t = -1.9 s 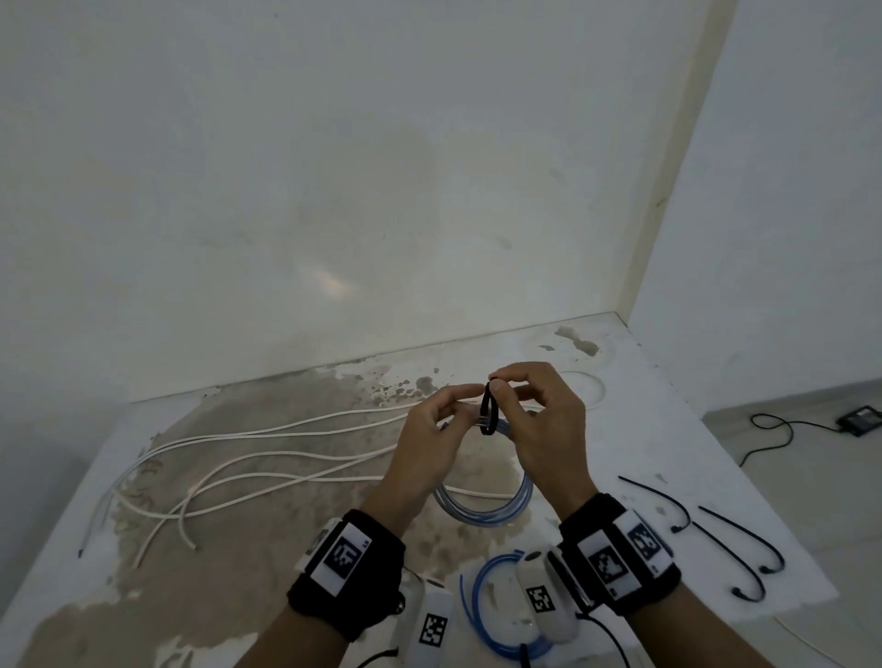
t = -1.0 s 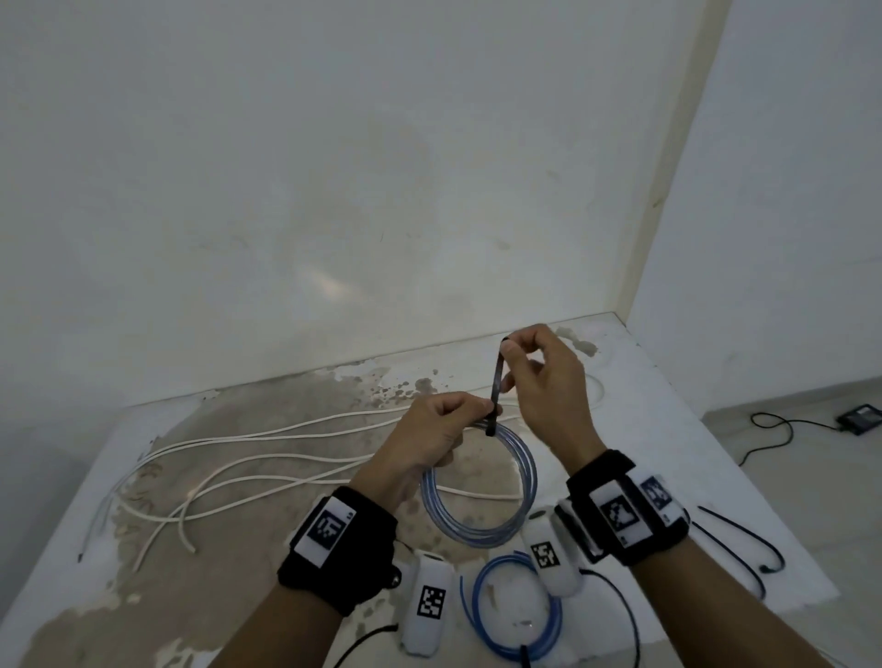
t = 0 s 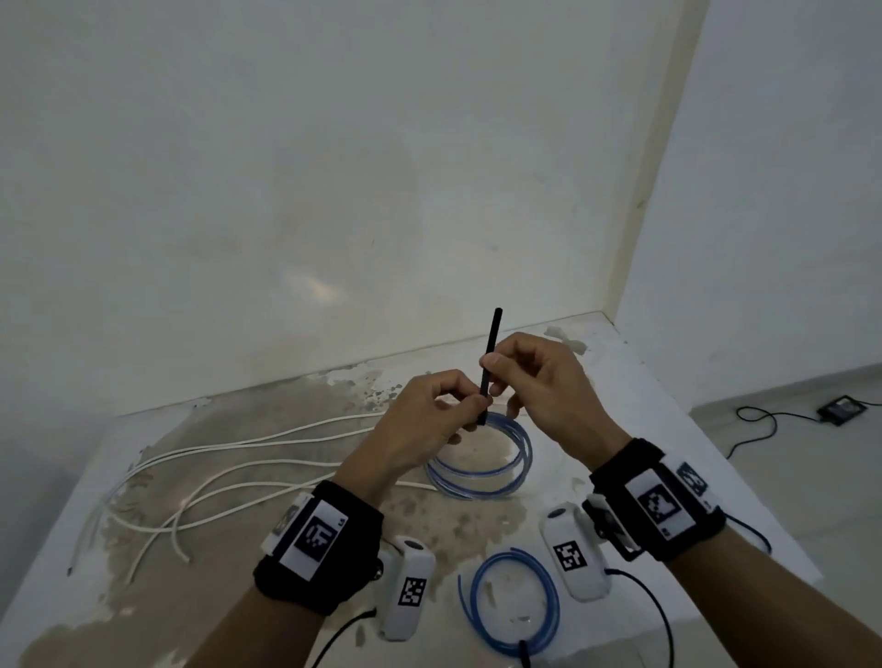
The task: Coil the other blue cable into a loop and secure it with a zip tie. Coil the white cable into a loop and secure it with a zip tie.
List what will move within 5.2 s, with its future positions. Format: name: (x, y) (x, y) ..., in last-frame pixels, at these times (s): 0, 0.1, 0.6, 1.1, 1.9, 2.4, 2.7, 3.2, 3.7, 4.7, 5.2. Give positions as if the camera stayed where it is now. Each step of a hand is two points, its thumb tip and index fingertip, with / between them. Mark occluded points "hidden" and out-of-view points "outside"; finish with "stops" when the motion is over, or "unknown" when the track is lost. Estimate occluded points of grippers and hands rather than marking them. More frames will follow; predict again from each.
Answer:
blue cable coil: (481, 457) (486, 445) (453, 486) (409, 578) (420, 603) stops
black zip tie: (489, 361) (482, 350) (466, 537) (430, 655) outside stops
white cable: (324, 464) (324, 464) (324, 464) (324, 464) (324, 464) (324, 464) (322, 465) (310, 461) (326, 297) (421, 304) (387, 370)
left hand: (485, 393)/(483, 406) (476, 380)/(484, 389) (429, 469)/(435, 490) (377, 562)/(384, 562) (347, 591)/(343, 580) (175, 551)/(167, 543) (184, 520)/(196, 520) (230, 390)/(257, 411) (102, 236)/(143, 222) (344, 254)/(329, 294) (299, 272)/(297, 299)
right hand: (490, 358)/(490, 370) (486, 347)/(486, 360) (483, 471)/(479, 501) (439, 574)/(434, 559) (481, 625)/(488, 558) unknown

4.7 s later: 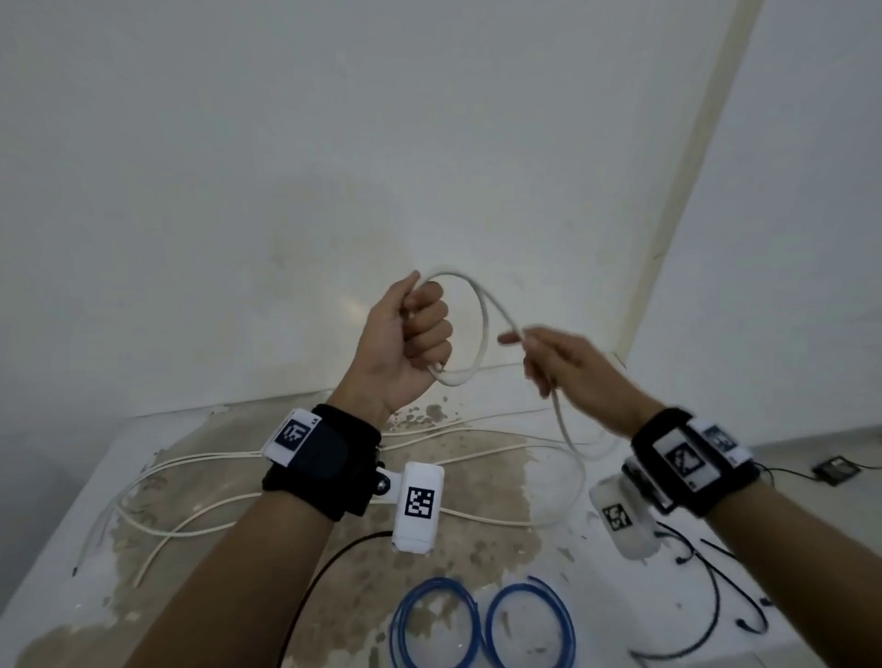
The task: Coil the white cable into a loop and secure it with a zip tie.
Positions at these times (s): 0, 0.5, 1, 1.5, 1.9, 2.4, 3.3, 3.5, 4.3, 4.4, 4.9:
white cable: (469, 328) (434, 386) (469, 414) (495, 442) (498, 438) (495, 424) (502, 439) (513, 431) (511, 476) (509, 477) (518, 458)
black zip tie: (678, 537) (678, 537) (678, 537) (678, 537) (678, 537) (678, 537) (678, 537) (678, 537) (662, 524) (658, 522) (582, 389)
left hand: (420, 276)/(409, 309) (369, 289)/(370, 313) (473, 354)/(475, 384) (500, 382)/(501, 410) (484, 374)/(485, 405) (457, 372)/(480, 384) (474, 389)/(490, 380) (482, 400)/(504, 395) (481, 432)/(507, 445) (474, 434)/(501, 444) (480, 422)/(509, 432)
right hand: (526, 342)/(501, 346) (484, 525)/(489, 538) (490, 417)/(481, 461) (562, 363)/(550, 386) (535, 401)/(523, 426) (537, 401)/(514, 388) (544, 411)/(520, 405) (570, 410)/(539, 411) (698, 562)/(680, 545) (686, 560)/(677, 550) (598, 405)/(591, 406)

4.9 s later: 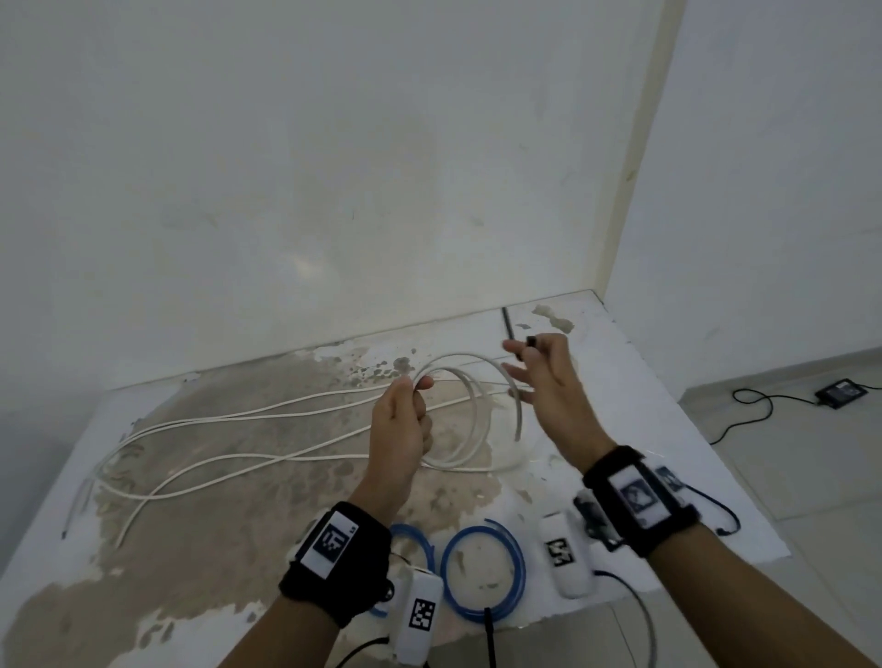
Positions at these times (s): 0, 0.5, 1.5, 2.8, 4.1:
white cable: (462, 409) (413, 395) (366, 415) (392, 429) (384, 464)
black zip tie: (515, 335) (406, 341) (275, 388) (99, 339) (245, 400)
left hand: (403, 377)/(435, 386) (355, 374)/(395, 377) (331, 365)/(357, 385) (351, 368)/(391, 371) (365, 383)/(395, 371)
right hand: (529, 351)/(524, 352) (463, 336)/(459, 339) (474, 327)/(460, 343) (395, 363)/(401, 356) (390, 391)/(384, 368)

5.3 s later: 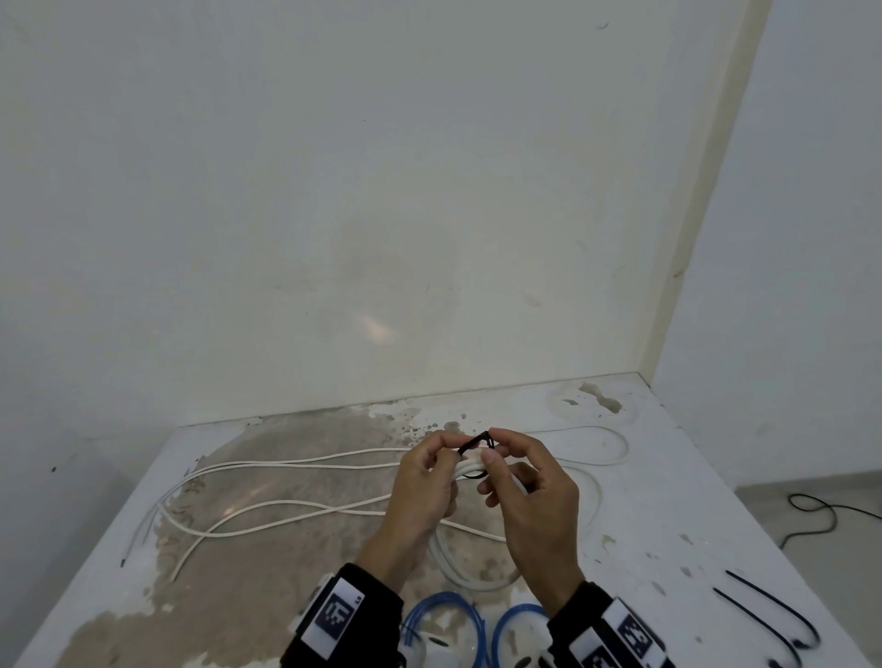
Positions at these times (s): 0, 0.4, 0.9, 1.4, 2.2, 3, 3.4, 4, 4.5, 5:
white cable: (477, 530) (476, 532) (476, 531) (477, 531) (494, 525) (504, 519) (510, 510) (510, 494) stops
black zip tie: (477, 448) (474, 449) (473, 448) (473, 455) (485, 456) (504, 445) (483, 419) (500, 415) (527, 412) (492, 410)
left hand: (458, 447)/(477, 448) (454, 446)/(474, 446) (453, 445)/(473, 438) (456, 452)/(478, 443) (476, 446)/(497, 430) (493, 441)/(506, 466) (479, 426)/(499, 437) (502, 420)/(505, 440) (523, 425)/(525, 447) (501, 426)/(495, 448)
right hand: (490, 457)/(491, 438) (487, 458)/(487, 439) (476, 455)/(486, 438) (473, 460)/(476, 430) (495, 445)/(495, 437) (528, 415)/(525, 414) (529, 433)/(513, 425) (512, 417)/(504, 418) (528, 404)/(525, 418) (523, 428)/(509, 430)

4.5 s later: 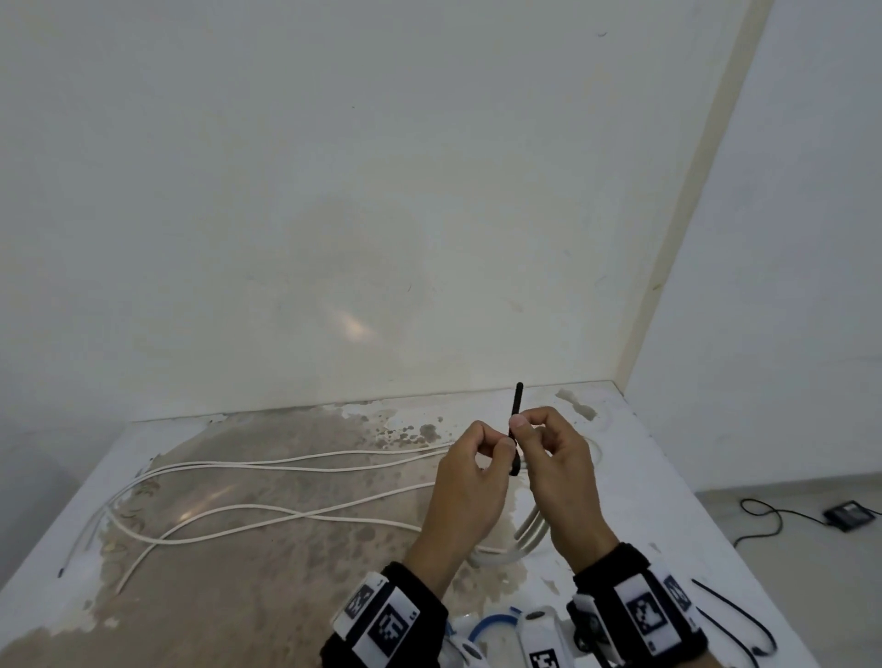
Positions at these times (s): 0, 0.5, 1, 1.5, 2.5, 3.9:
white cable: (507, 515) (499, 515) (509, 500) (516, 515) (512, 514) (352, 615)
black zip tie: (515, 424) (479, 421) (507, 421) (526, 430) (527, 424) outside
left hand: (510, 437)/(513, 461) (487, 437)/(482, 462) (512, 440)/(505, 468) (519, 453)/(518, 482) (506, 460)/(525, 465) (296, 586)/(312, 601)
right hand: (517, 416)/(513, 430) (511, 441)/(496, 443) (515, 425)/(511, 442) (530, 436)/(522, 453) (527, 440)/(522, 453) outside

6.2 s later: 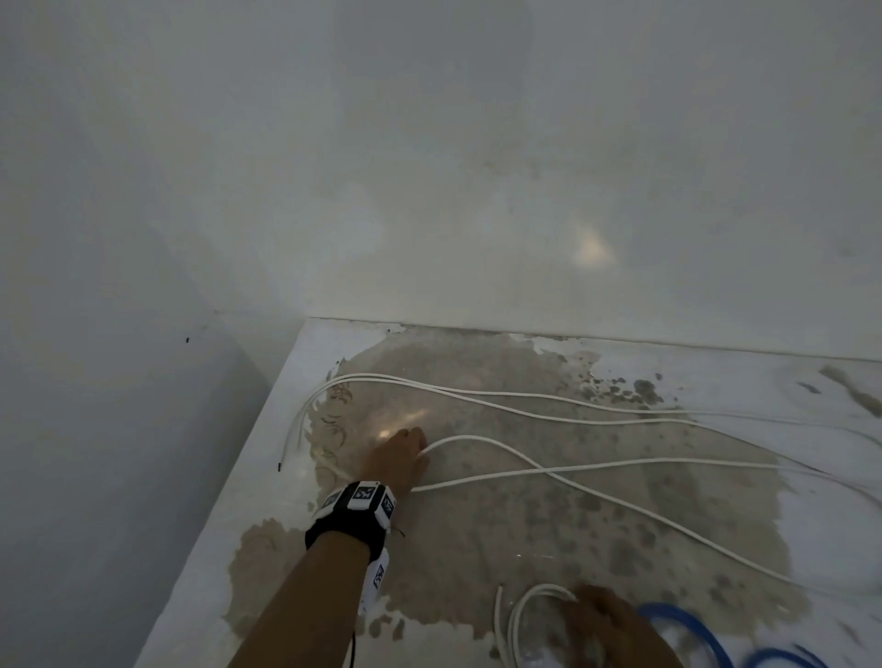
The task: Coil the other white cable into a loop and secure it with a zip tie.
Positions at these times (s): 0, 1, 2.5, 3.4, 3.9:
white cable: hidden (614, 426) outside outside outside

